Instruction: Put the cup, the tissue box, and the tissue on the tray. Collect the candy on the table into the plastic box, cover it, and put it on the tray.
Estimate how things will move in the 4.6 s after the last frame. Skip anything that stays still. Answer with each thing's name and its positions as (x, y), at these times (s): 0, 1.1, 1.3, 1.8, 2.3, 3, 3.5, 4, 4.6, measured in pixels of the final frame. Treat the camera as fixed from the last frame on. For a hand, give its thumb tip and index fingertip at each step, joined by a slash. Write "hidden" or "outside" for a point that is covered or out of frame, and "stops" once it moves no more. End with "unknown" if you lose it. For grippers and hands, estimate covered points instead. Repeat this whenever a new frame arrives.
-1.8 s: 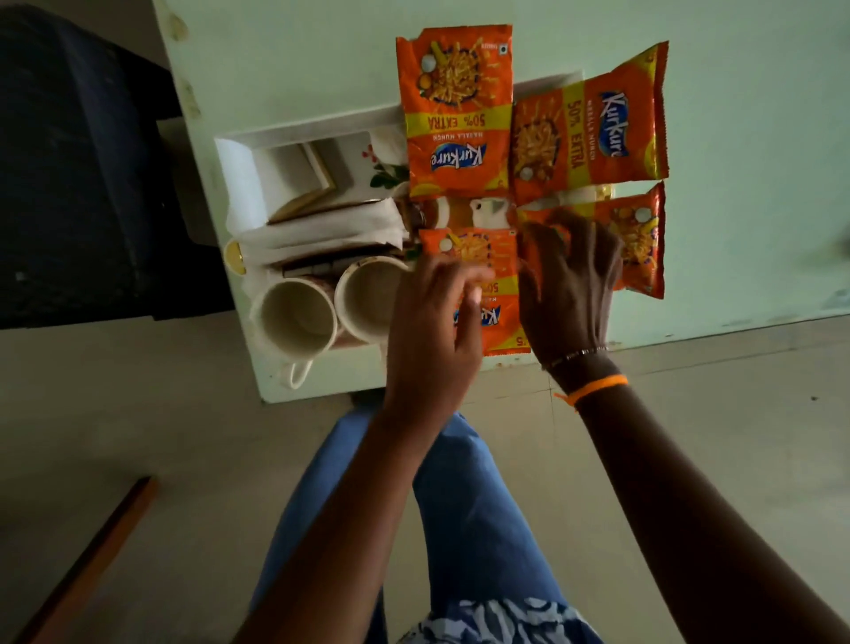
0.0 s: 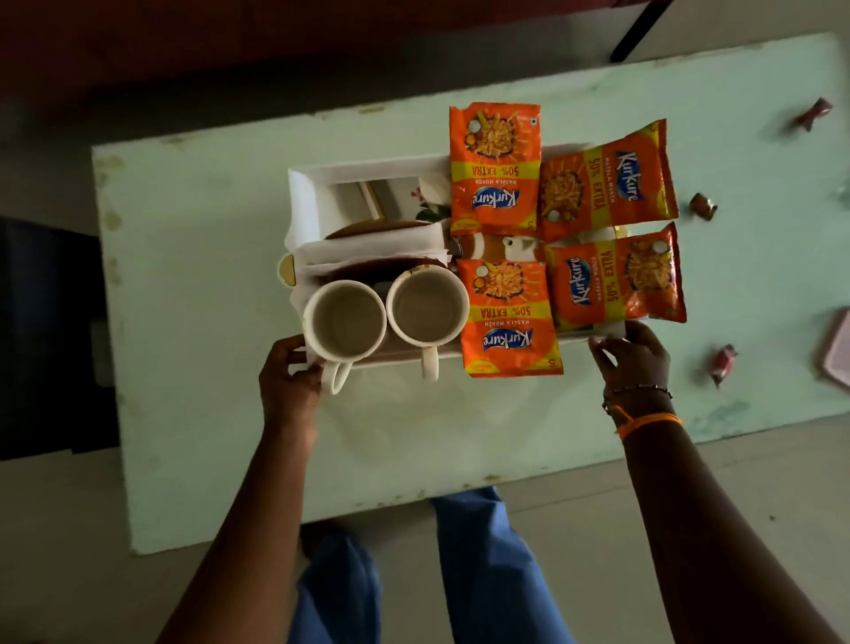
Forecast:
white tray with mugs and snack packets: (454, 252) (474, 228) stops
clear plastic box: (842, 352) (842, 352) (842, 352) (792, 344) (720, 352) (631, 372) (609, 393) (621, 359) (635, 300)
pink plastic lid: (834, 356) (834, 356) (834, 356) (819, 345) outside (793, 354) (812, 316) stops
red wrapped candy: (722, 364) (722, 364) (722, 364) (722, 364) (722, 364) (722, 364) (729, 363) (738, 363) (727, 276)
left hand: (330, 356)/(314, 342) (548, 445)/(562, 432) (649, 424)/(665, 408) (815, 367)/(831, 365) outside/(822, 309) (765, 382)/(689, 337) (695, 451)/(665, 367) (735, 406)/(695, 325) (738, 333)/(698, 255)
right hand: (601, 341)/(613, 324) (742, 371)/(742, 355) outside outside outside (838, 348)/(816, 341) (713, 376)/(705, 356) (754, 351)/(760, 329) (738, 236)/(716, 233)

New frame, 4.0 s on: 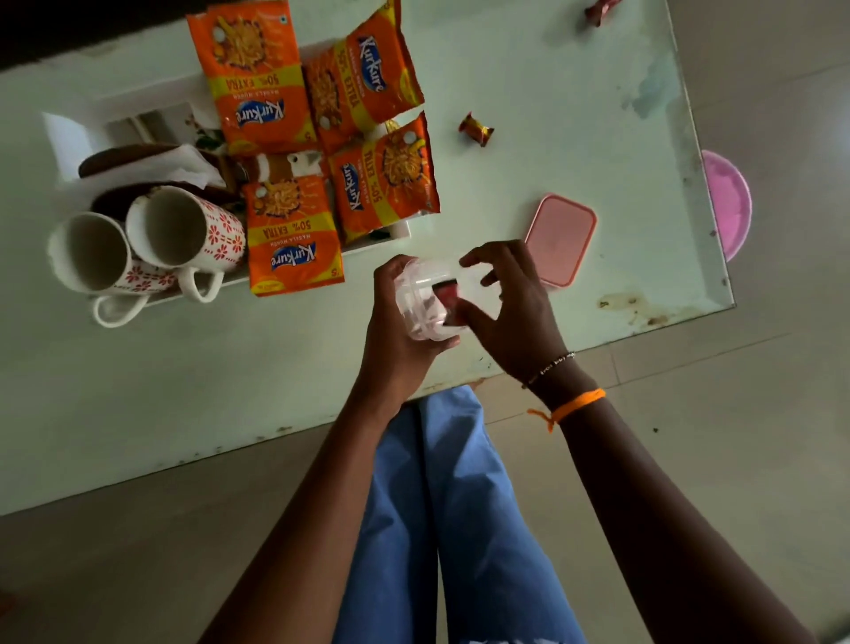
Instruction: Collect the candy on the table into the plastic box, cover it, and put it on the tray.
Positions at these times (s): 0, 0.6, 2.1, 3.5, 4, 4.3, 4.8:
clear plastic box: (433, 299) (436, 237) (485, 206) (209, 314) (229, 349) (238, 343) (211, 256)
pink plastic lid: (559, 240) (559, 240) (559, 240) (138, 297) (74, 374) (96, 363) (51, 263)
red wrapped candy: (448, 300) (436, 209) hidden hidden hidden hidden hidden
dark red wrapped candy: (600, 11) (600, 11) (525, 134) hidden hidden hidden hidden
left hand: (459, 342)/(415, 265) (452, 268)/(397, 189) (542, 194)/(485, 124) (56, 381)/(68, 278) outside/(89, 326) outside/(67, 341) outside
right hand: (456, 287)/(466, 263) (509, 159)/(494, 157) (555, 104)/(568, 93) (134, 364)/(161, 268) (89, 435)/(75, 321) (137, 295)/(128, 324) (116, 206)/(116, 230)

